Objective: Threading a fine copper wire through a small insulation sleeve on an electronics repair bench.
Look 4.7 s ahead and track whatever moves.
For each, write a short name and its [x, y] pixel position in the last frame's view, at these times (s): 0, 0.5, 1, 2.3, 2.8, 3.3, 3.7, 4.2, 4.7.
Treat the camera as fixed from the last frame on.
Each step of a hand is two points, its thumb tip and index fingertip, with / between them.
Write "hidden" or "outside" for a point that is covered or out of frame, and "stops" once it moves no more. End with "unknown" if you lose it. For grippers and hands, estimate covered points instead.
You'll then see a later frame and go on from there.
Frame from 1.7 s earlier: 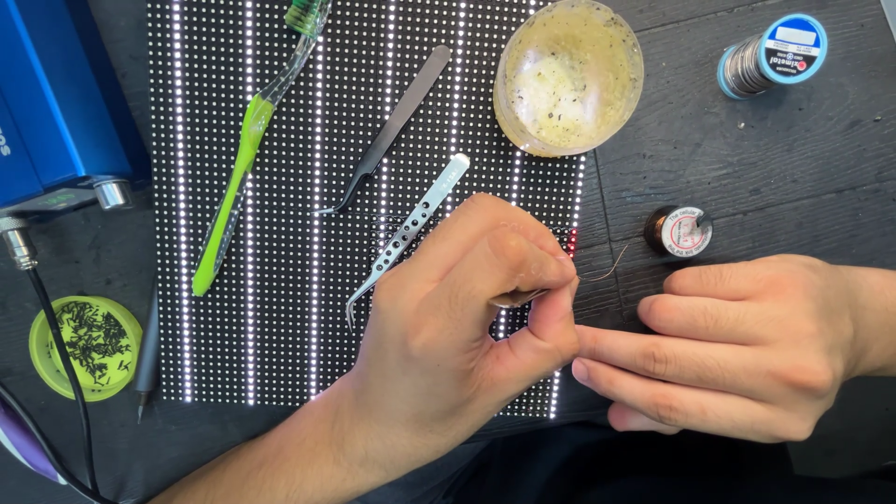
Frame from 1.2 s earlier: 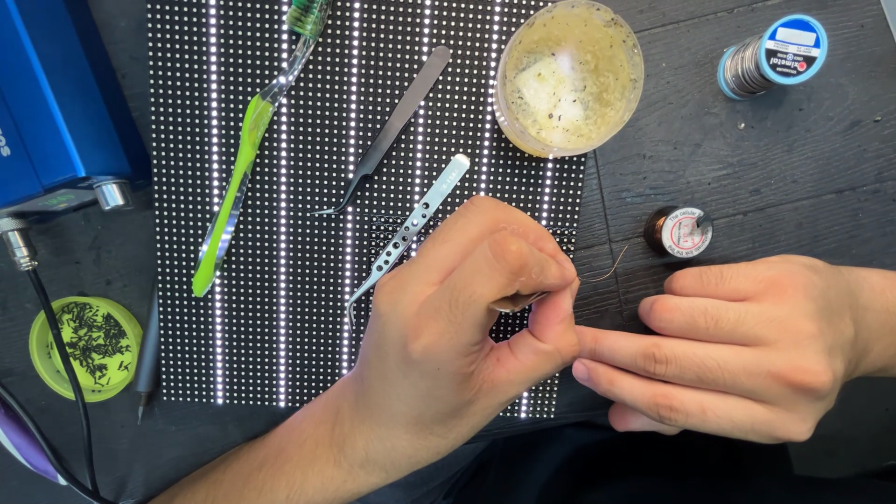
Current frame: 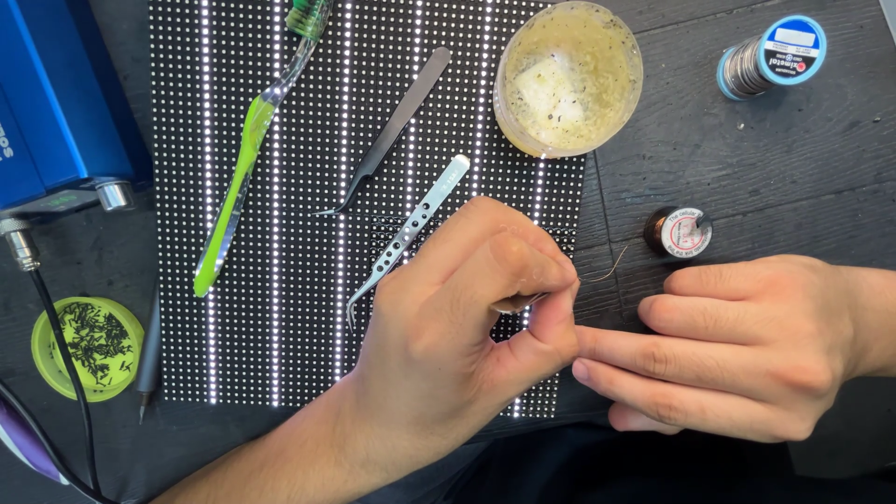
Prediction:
slim steel tweezers: [515, 302] [519, 306] [518, 309] [517, 306] [520, 315] stops

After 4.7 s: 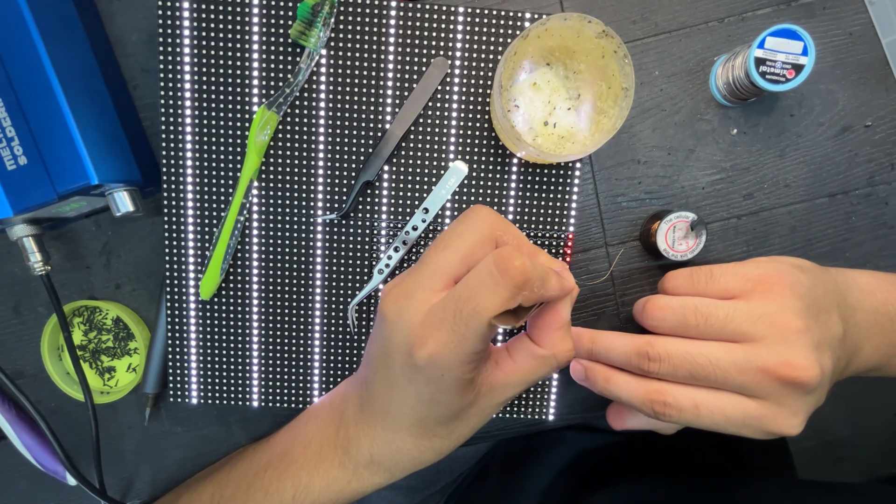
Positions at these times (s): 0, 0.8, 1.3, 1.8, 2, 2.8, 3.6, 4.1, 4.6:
slim steel tweezers: [515, 315] [514, 312] [514, 311] [512, 308] [513, 308] [512, 304] [482, 262] [507, 270] [527, 277]
left hand: [559, 284]/[553, 300] [560, 278]/[557, 298] [559, 276]/[556, 290] [556, 275]/[558, 287] [554, 274]/[557, 289] [553, 272]/[556, 285] [537, 263]/[530, 259] [510, 272]/[489, 201] [525, 284]/[495, 247]
right hand: [604, 413]/[589, 361] [607, 414]/[586, 362] [603, 413]/[583, 361] [607, 412]/[584, 358] [607, 413]/[584, 359] [607, 410]/[584, 356] [595, 403]/[583, 353] [597, 337]/[589, 294] [568, 306]/[556, 266]

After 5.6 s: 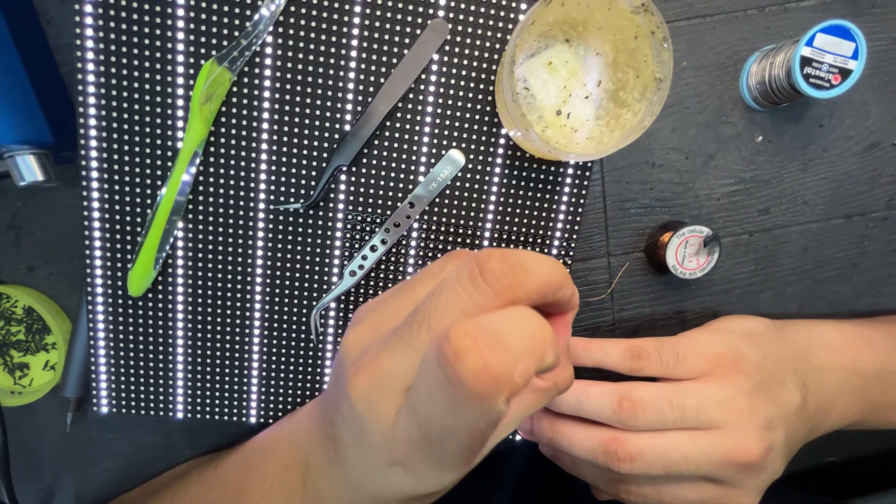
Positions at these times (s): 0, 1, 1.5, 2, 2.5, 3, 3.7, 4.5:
left hand: [551, 322]/[542, 358] [561, 311]/[544, 354] [557, 324]/[548, 353] [550, 329]/[548, 354] [552, 321]/[548, 344] [559, 325]/[547, 346] [558, 308]/[544, 340] [561, 307]/[544, 342]
right hand: [606, 478]/[552, 445] [601, 471]/[557, 435] [603, 474]/[555, 439] [599, 475]/[563, 447] [599, 477]/[563, 446] [593, 477]/[565, 447] [575, 328]/[607, 285] [606, 310]/[604, 272]

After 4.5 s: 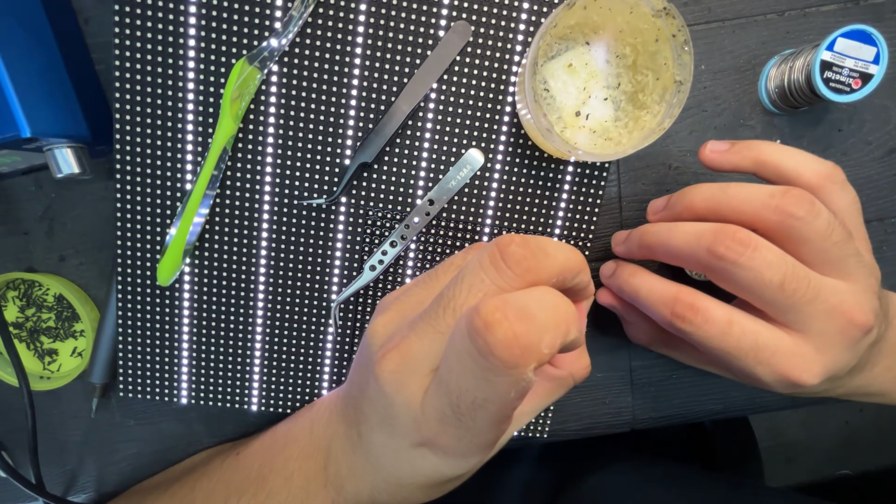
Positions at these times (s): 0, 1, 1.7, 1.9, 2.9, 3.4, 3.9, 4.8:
left hand: [577, 302]/[563, 333] [581, 299]/[567, 336] [583, 305]/[566, 333] [585, 306]/[569, 338] [586, 302]/[568, 339] [588, 301]/[568, 339] [590, 305]/[571, 340] [598, 317]/[582, 350]
right hand: [620, 307]/[619, 271] [616, 306]/[628, 264] [590, 314]/[620, 263] [587, 316]/[620, 257] [591, 320]/[620, 257] [590, 318]/[618, 259] [589, 320]/[620, 261] [597, 317]/[616, 260]

